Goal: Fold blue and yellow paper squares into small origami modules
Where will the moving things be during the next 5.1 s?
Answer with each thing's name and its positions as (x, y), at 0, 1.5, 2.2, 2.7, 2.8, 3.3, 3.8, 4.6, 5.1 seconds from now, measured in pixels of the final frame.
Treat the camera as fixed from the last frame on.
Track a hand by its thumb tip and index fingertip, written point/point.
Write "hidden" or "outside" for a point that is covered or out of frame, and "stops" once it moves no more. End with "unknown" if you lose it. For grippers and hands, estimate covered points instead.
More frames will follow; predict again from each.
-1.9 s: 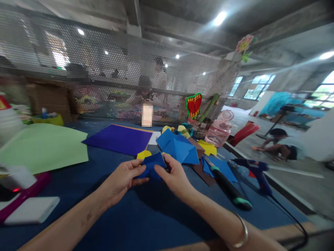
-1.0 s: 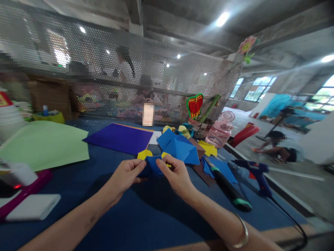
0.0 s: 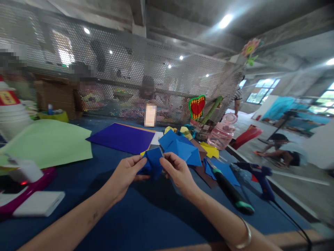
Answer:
creased blue origami paper: (153, 162) (152, 154) (154, 155) (155, 156) (155, 157) (155, 160) (153, 157) (154, 159) (157, 160)
left hand: (151, 158)/(153, 159) (153, 163)/(151, 161) (153, 163)/(151, 161) (153, 163)/(152, 161) (153, 164)/(153, 161) (158, 172)/(155, 168) (160, 170)/(155, 169) (145, 151)/(150, 156) (151, 160)/(147, 162)
right hand: (160, 160)/(161, 163) (162, 160)/(164, 148) (158, 163)/(164, 152) (156, 166)/(159, 166) (157, 165)/(160, 167) (155, 166)/(158, 168) (157, 163)/(157, 169) (156, 165)/(158, 170) (156, 167)/(158, 171)

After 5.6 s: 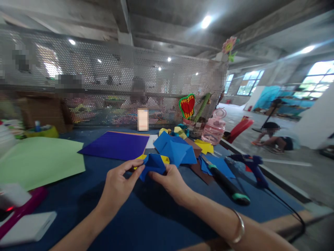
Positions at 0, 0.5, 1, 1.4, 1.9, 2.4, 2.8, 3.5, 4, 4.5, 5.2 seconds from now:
creased blue origami paper: (152, 165) (148, 167) (148, 168) (152, 168) (149, 165) (152, 165) (151, 167) (151, 168) (149, 173) (149, 168) (147, 175)
left hand: (144, 167)/(145, 164) (142, 166)/(138, 175) (142, 168)/(139, 171) (145, 172)/(145, 171) (141, 165)/(141, 163) (143, 171)/(146, 165) (144, 169)/(142, 164) (145, 169)/(144, 169) (146, 170)/(146, 167) (145, 170)/(142, 170) (142, 171)/(142, 171)
right hand: (148, 173)/(154, 177) (149, 175)/(156, 179) (149, 176)/(154, 179) (150, 177)/(152, 180) (150, 174)/(154, 178) (150, 174)/(153, 178) (149, 176)/(154, 180) (148, 177)/(152, 180) (146, 176)/(149, 179) (148, 173)/(150, 177) (146, 174)/(147, 174)

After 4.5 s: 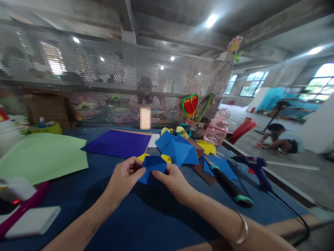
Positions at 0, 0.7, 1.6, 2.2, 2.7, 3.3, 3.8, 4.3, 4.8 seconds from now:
creased blue origami paper: (152, 167) (150, 174) (154, 171) (159, 172) (152, 170) (150, 171) (148, 164) stops
left hand: (148, 169)/(145, 169) (145, 170)/(145, 169) (148, 170)/(151, 163) (147, 171)/(155, 168) (149, 169)/(151, 163) (148, 168)/(150, 162) (145, 162)/(145, 164) (141, 161)/(141, 166) (144, 161)/(142, 165)
right hand: (151, 171)/(152, 176) (149, 173)/(149, 173) (154, 169)/(156, 165) (154, 171)/(154, 167) (154, 166)/(153, 162) (152, 166)/(153, 165) (149, 173)/(151, 165) (151, 170)/(152, 166) (157, 162)/(163, 173)

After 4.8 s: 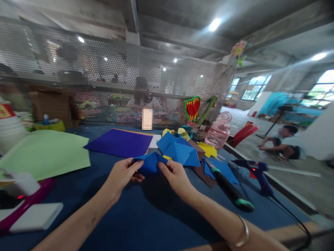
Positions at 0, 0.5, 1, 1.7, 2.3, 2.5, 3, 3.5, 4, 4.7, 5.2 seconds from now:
creased blue origami paper: (150, 164) (152, 164) (149, 165) (145, 162) (147, 156) (138, 157) (136, 198) (131, 199) stops
creased yellow origami paper: (147, 158) (147, 158) (147, 158) (147, 158) (147, 158) (147, 158) (145, 163) (146, 158) (146, 165) (144, 163) (143, 164)
left hand: (146, 161)/(143, 165) (145, 163)/(143, 159) (143, 154)/(143, 157) (140, 153)/(141, 157) (139, 151)/(139, 166) (132, 151)/(128, 167) (134, 177)/(122, 193) (138, 159)/(135, 156) (143, 156)/(145, 164) (144, 157)/(144, 165) (146, 162)/(143, 168)
right hand: (159, 163)/(164, 174) (159, 161)/(161, 165) (154, 174)/(156, 168) (157, 162)/(160, 170) (160, 151)/(165, 162) (162, 150)/(162, 156) (150, 160)/(155, 155) (152, 155)/(150, 145) (153, 158)/(155, 151) (150, 159)/(155, 166) (150, 160)/(155, 162)

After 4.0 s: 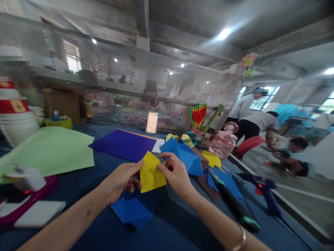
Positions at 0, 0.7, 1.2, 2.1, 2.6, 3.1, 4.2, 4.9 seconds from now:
creased yellow origami paper: (151, 172) (149, 170) (148, 172) (142, 162) (143, 161) (143, 164) (143, 172) (140, 180)
left hand: (147, 162)/(149, 170) (149, 163)/(148, 171) (150, 169)/(146, 174) (144, 161)/(143, 160) (151, 178)/(153, 160) (147, 166)/(148, 162) (143, 169)/(143, 167) (143, 170)/(143, 170)
right hand: (158, 165)/(160, 157) (154, 165)/(158, 173) (154, 167)/(159, 169) (152, 171)/(151, 169) (158, 173)/(151, 169) (160, 161)/(159, 156) (155, 172)/(155, 158) (156, 165)/(155, 163)

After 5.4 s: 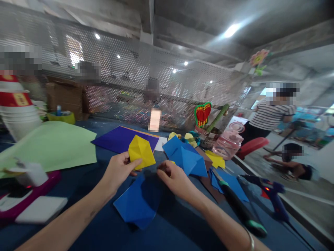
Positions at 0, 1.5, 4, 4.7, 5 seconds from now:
creased blue origami paper: (139, 202) (139, 202) (159, 202) (158, 208) (157, 209)
creased yellow origami paper: (141, 152) (142, 170) (139, 173) stops
left hand: (144, 159)/(142, 157) (144, 175)/(136, 163) unknown
right hand: (158, 171)/(158, 172) (171, 193)/(164, 186) (165, 223)/(161, 182) (154, 173)/(155, 165) (148, 174)/(149, 160)

